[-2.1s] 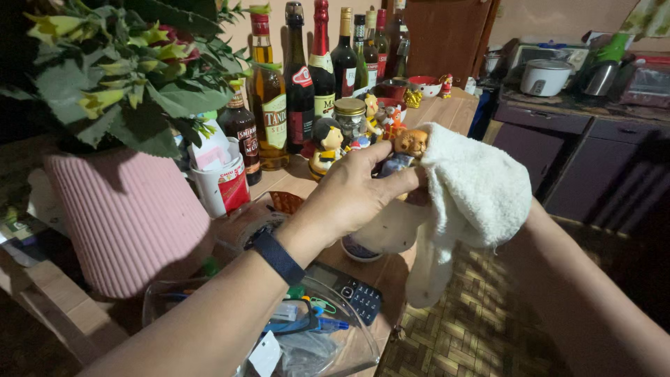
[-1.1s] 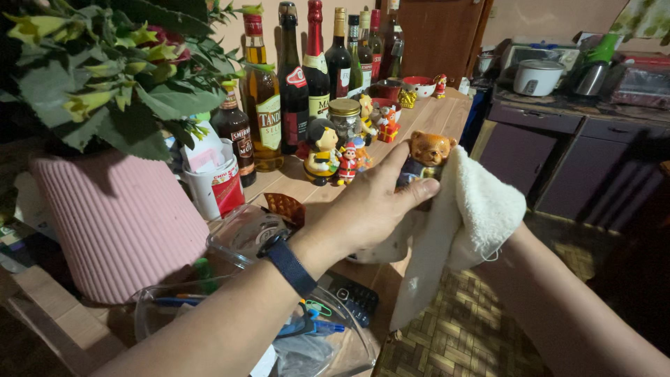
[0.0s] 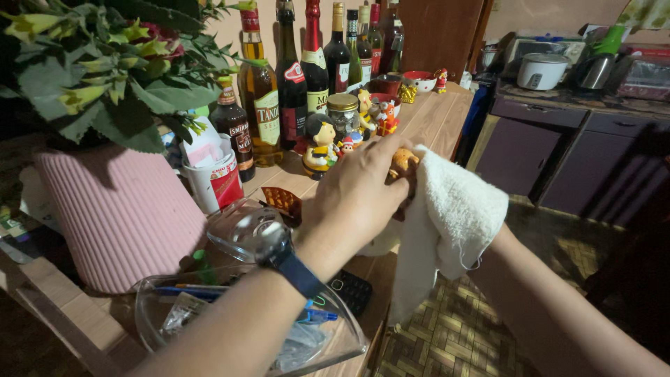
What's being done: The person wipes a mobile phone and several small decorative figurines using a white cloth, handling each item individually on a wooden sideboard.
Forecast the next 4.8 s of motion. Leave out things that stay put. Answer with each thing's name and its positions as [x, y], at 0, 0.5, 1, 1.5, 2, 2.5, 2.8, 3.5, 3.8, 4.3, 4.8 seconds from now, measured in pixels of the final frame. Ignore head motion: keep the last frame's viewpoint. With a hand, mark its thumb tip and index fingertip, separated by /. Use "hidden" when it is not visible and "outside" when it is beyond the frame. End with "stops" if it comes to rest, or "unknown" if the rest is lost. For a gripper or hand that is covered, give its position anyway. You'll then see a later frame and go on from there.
white cloth: [448, 218] [437, 214] [441, 213] [439, 178] [404, 216] [390, 235] [394, 237] [385, 226] [392, 226] [393, 221] [395, 232]
brown bear figurine in blue jacket: [403, 171] [404, 165] [403, 179] [397, 188] [375, 180] [368, 170] [380, 172] [388, 158] [377, 168] [371, 173] [385, 174]
left hand: [404, 178]/[405, 141] [408, 166]/[407, 141] [410, 175]/[412, 147] [392, 181]/[402, 138] [370, 167]/[371, 141] [379, 153]/[362, 131] [387, 154]/[380, 130] [403, 165]/[379, 146] [387, 157]/[374, 147] [381, 184]/[374, 185] [388, 174]/[389, 178]
right hand: [419, 193]/[418, 176] [391, 209]/[391, 166] [410, 203]/[399, 169] [406, 164]/[395, 158] [408, 118]/[389, 108] [390, 140]/[373, 147] [399, 146]/[388, 152] [410, 157]/[394, 166] [418, 142]/[409, 152] [375, 142]/[368, 150] [390, 144]/[373, 152]

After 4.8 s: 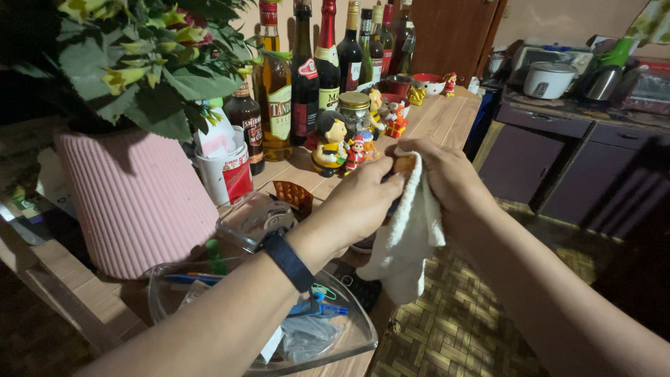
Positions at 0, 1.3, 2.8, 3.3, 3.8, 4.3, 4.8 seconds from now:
white cloth: [408, 230] [401, 237] [431, 237] [429, 234] [429, 238] [436, 258] [430, 256]
brown bear figurine in blue jacket: [401, 173] [396, 174] [391, 169] [379, 175] [381, 176] [372, 180] [382, 184]
left hand: [405, 173]/[404, 178] [417, 167]/[393, 151] [393, 162]/[378, 136] [388, 178]/[375, 147] [388, 181]/[379, 145] [383, 178]/[364, 150] [389, 189]/[376, 163]
right hand: [408, 143]/[389, 152] [420, 164]/[399, 169] [437, 156]/[420, 180] [408, 165]/[402, 164] [402, 168]/[401, 165] [419, 200]/[410, 188] [404, 183]/[403, 173]

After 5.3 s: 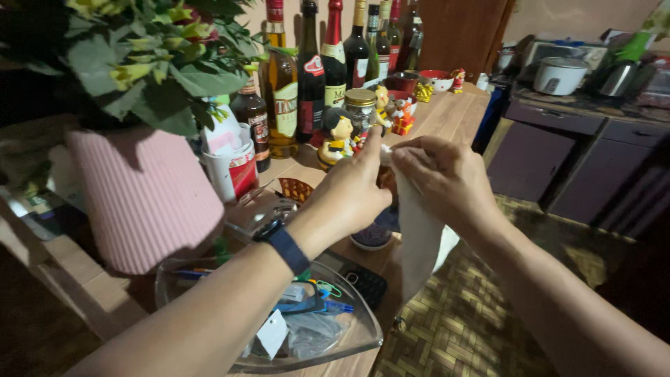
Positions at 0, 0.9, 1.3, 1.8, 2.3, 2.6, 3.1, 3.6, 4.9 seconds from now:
white cloth: [421, 230] [424, 268] [428, 271] [434, 241] [434, 239] [435, 242] [419, 218] [427, 219] [419, 234]
brown bear figurine in blue jacket: [385, 186] [375, 162] [372, 184] [367, 191] stops
small red Santa figurine: [358, 143] [358, 143] [358, 143] [358, 143] [371, 144] [378, 144] [391, 145] [404, 167] [392, 166]
left hand: [380, 193]/[367, 125] [364, 167]/[367, 140] [358, 194]/[375, 173] [356, 183]/[382, 157] [369, 147]/[374, 140] [373, 143]/[372, 142] [398, 142]/[388, 135] [408, 166]/[395, 128] [400, 150]/[397, 148]
right hand: [397, 157]/[397, 150] [390, 216]/[382, 211] [392, 214]/[384, 210] [409, 184]/[400, 182] [408, 182]/[400, 180] [406, 184]/[398, 182] [409, 153]/[409, 137] [415, 142]/[407, 147] [408, 166]/[407, 153]

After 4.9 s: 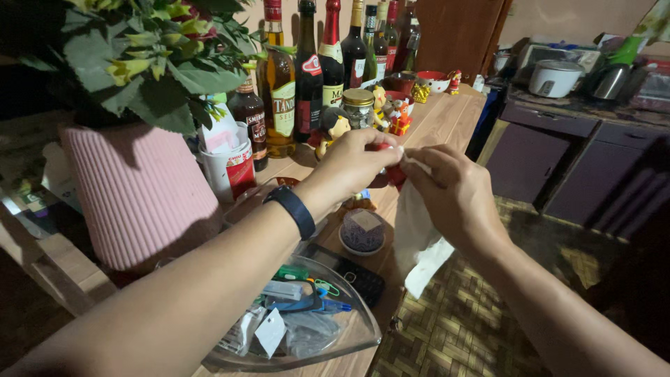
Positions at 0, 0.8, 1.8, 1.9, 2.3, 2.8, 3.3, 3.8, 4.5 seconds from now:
white cloth: [419, 236] [431, 229] [420, 237] [419, 238] [426, 226] [435, 228] [428, 229] [412, 229] [435, 213]
small red Santa figurine: [392, 168] [402, 164] [403, 163] [400, 164] [407, 169] [407, 178] [395, 156] [390, 151] [397, 159]
left hand: [401, 151]/[399, 150] [406, 156]/[408, 153] [415, 161]/[407, 153] [420, 166]/[414, 160] [408, 172]/[415, 150] [403, 177]/[412, 145] [395, 155]/[398, 136] [387, 147]/[391, 143] [404, 147]/[391, 163]
right hand: [408, 168]/[408, 155] [422, 167]/[419, 152] [431, 159]/[419, 163] [428, 158]/[416, 161] [426, 151]/[416, 150] [435, 149]/[430, 144] [416, 160]/[410, 145] [420, 168]/[415, 154] [425, 157]/[423, 140]

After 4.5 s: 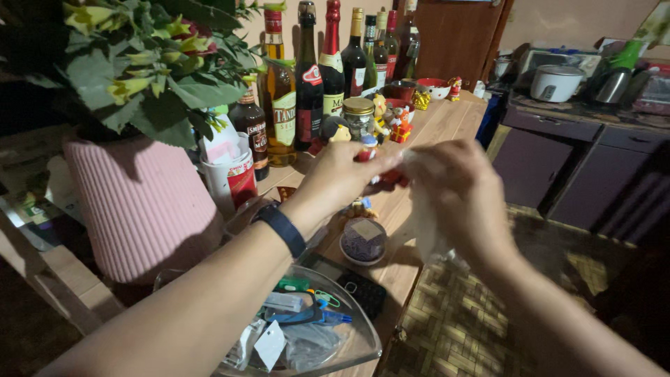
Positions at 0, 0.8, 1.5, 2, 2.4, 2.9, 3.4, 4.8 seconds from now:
white cloth: [427, 222] [438, 276] [443, 268] [441, 252] [432, 211] [425, 219] [413, 242] [409, 213]
small red Santa figurine: [385, 171] [391, 200] [385, 215] [388, 203] stops
bear figurine with blue hat: [368, 143] [368, 143] [368, 143] [368, 143] [368, 143] [368, 143] hidden [385, 161]
left hand: [396, 156]/[384, 172] [388, 191]/[388, 182] [392, 217]/[381, 202] [406, 173]/[393, 179] [406, 175]/[404, 165] [396, 194]/[398, 195] [382, 158]/[382, 146] [369, 158]/[368, 111]
right hand: [416, 167]/[414, 150] [408, 209]/[411, 196] [415, 195]/[421, 185] [427, 194]/[423, 173] [452, 157]/[452, 156] [430, 167]/[430, 165] [406, 219]/[410, 193] [390, 146]/[396, 132]

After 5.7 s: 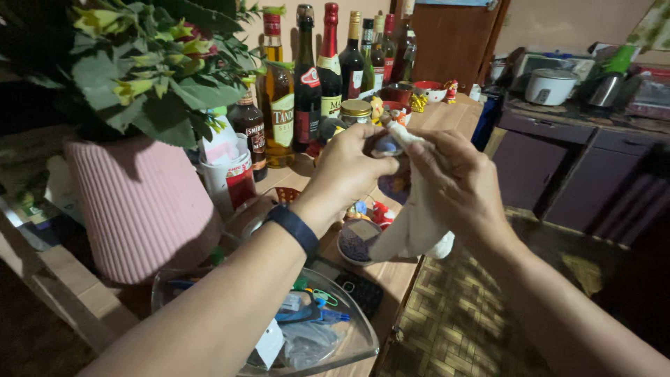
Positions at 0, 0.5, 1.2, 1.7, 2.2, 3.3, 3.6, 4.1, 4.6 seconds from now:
white cloth: [417, 215] [444, 234] [447, 240] [432, 237] [445, 211] [448, 185] [421, 226] [446, 206] [434, 189]
bear figurine with blue hat: [392, 165] [397, 172] [404, 180] [400, 180] [416, 187] [404, 196] [403, 184] [415, 178] [407, 189]
left hand: [398, 164]/[392, 143] [405, 174]/[397, 141] [416, 179]/[410, 150] [403, 162]/[382, 153] [418, 189]/[408, 160] [390, 171]/[402, 175] [387, 160]/[403, 161] [393, 152]/[410, 155] [411, 170]/[409, 184]
right hand: [419, 152]/[417, 142] [422, 158]/[426, 153] [429, 167]/[426, 163] [429, 162]/[421, 163] [431, 144]/[423, 145] [447, 137]/[455, 119] [430, 154]/[406, 154] [451, 155]/[435, 151] [433, 161]/[421, 151]

